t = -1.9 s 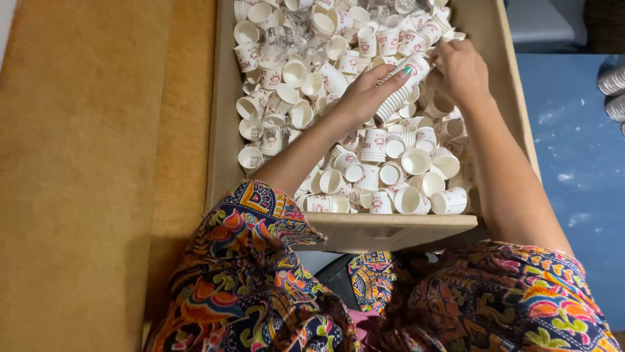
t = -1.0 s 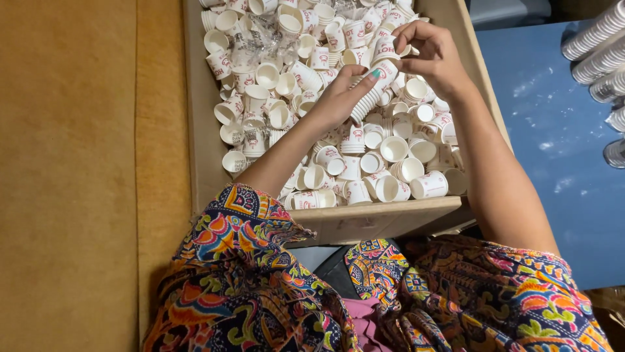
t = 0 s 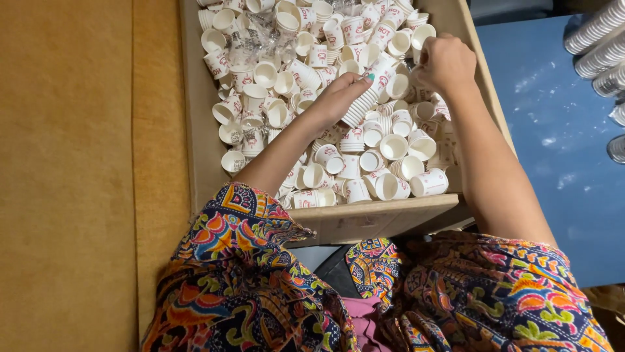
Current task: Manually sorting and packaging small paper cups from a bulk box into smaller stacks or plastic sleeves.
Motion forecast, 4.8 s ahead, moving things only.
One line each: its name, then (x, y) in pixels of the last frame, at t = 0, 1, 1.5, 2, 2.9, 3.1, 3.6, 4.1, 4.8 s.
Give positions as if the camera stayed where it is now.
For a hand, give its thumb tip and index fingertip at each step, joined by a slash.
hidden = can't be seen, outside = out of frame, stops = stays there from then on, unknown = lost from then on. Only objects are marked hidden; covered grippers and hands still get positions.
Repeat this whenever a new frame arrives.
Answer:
tall stack of paper cups: (367, 94) (366, 93) (371, 99) (368, 88) (373, 102) (369, 99) (359, 84) (364, 68) (370, 88)
white paper cup with red print: (397, 86) (398, 88) (403, 68) (381, 59) hidden hidden hidden hidden hidden
white paper cup with red print: hidden hidden hidden hidden (403, 46) (391, 40) (377, 38) (377, 17) hidden
left hand: (369, 80)/(370, 88) (369, 80)/(372, 82) (376, 84)/(378, 87) (369, 79)/(362, 77) (381, 90)/(379, 79) (378, 83)/(372, 75) (362, 58)/(355, 41) (361, 53)/(357, 36) (373, 76)/(370, 65)
right hand: (428, 65)/(427, 61) (403, 89)/(412, 77) (402, 62)/(412, 57) (414, 43)/(406, 36) (411, 38)/(427, 31) (399, 54)/(415, 48) (408, 58)/(416, 22) (381, 69)/(385, 58) (416, 48)/(420, 41)

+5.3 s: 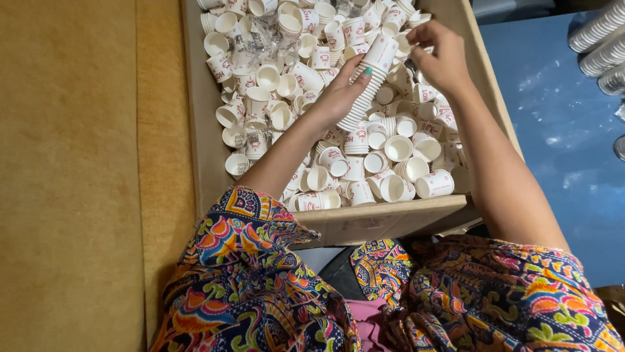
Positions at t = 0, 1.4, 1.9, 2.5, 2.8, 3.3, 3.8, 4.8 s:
tall stack of paper cups: (367, 84) (373, 76) (392, 30) (599, 114) (566, 155) (564, 166) (614, 154) (614, 154)
clear plastic sleeve: (260, 43) (260, 43) (260, 43) (263, 37) (293, 44) (307, 46) (534, 86) (500, 156)
left hand: (369, 72)/(368, 55) (370, 72)/(367, 48) (373, 65)/(361, 31) (243, 50)/(230, 31) (270, 37)/(273, 26) (289, 66)/(298, 53) (479, 112)/(494, 87) (505, 160)/(496, 128)
right hand: (415, 48)/(412, 35) (412, 42)/(422, 0) (371, 92)/(366, 39) (539, 136)/(577, 116) (515, 173)/(549, 154) (509, 180)/(557, 157) (555, 186)/(617, 176) (518, 182)/(524, 158)

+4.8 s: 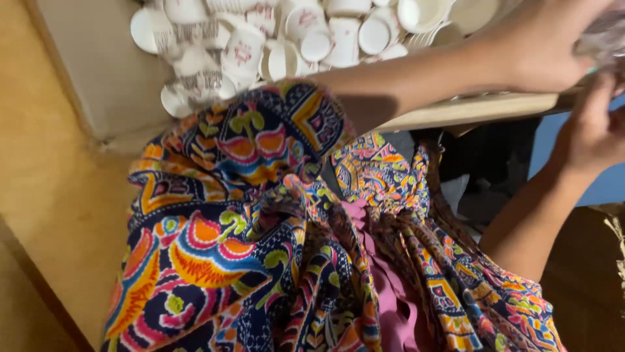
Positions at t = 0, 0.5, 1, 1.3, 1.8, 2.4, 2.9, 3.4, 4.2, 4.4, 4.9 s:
clear plastic sleeve: (603, 41) outside outside outside outside outside outside outside outside outside outside
left hand: (588, 49)/outside (584, 60)/(577, 35) outside outside outside outside outside outside outside outside outside

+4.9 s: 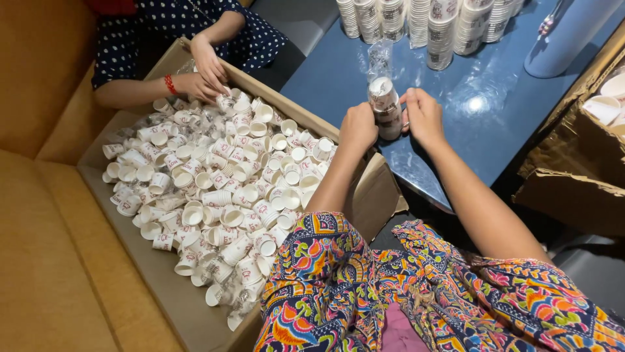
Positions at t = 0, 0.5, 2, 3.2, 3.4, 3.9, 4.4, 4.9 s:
tall stack of paper cups: (386, 110) (384, 103) (383, 100) (386, 79) (394, 96) (388, 94) (391, 96) (396, 104)
clear plastic sleeve: (383, 86) (380, 81) (384, 96) (386, 85) (394, 98) (389, 93) (392, 95) (396, 104)
left hand: (370, 124)/(369, 114) (369, 119)/(367, 111) (377, 119)/(374, 109) (362, 77)/(357, 57) (392, 91)/(368, 52) (407, 101)/(394, 65) (415, 110)/(405, 70) (413, 113)/(405, 73)
right hand: (405, 93)/(402, 100) (402, 115)/(405, 104) (407, 102)/(408, 93) (404, 48)/(402, 46) (399, 58)/(397, 54) (386, 87)/(390, 58) (401, 81)/(402, 69) (403, 66)/(409, 38)

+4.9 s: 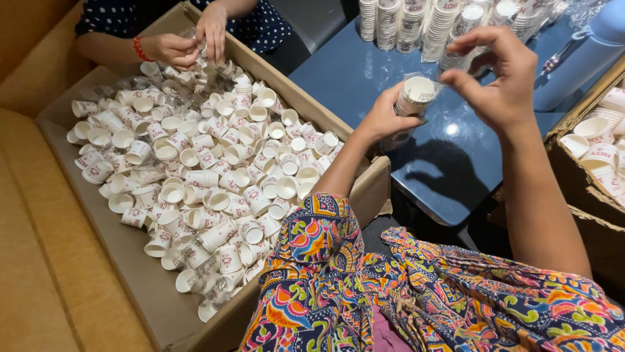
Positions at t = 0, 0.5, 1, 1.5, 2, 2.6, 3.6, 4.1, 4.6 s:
left hand: (423, 121)/(423, 81) (415, 123)/(422, 93) (417, 130)/(427, 102) (417, 129)/(430, 99) (423, 128)/(427, 99) (420, 123)/(424, 97) (415, 120)/(412, 130) (377, 142)/(370, 128) (245, 187)/(238, 183)
right hand: (443, 68)/(456, 41) (436, 85)/(435, 84) (448, 66)/(456, 55) (429, 98)/(441, 95) (463, 68)/(473, 63) (416, 109)/(417, 102) unknown

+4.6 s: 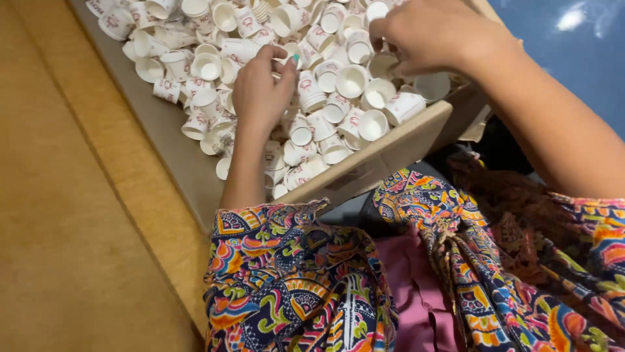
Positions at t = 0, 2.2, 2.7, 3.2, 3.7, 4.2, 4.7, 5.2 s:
short stack of paper cups: (286, 65) (286, 32) (275, 23) (265, 13) (267, 11) (272, 14) stops
left hand: (292, 62)/(283, 55) (281, 23)/(287, 27) (256, 26)/(257, 25) (255, 14)/(255, 4) (258, 16)/(257, 7) (265, 17)/(263, 9) stops

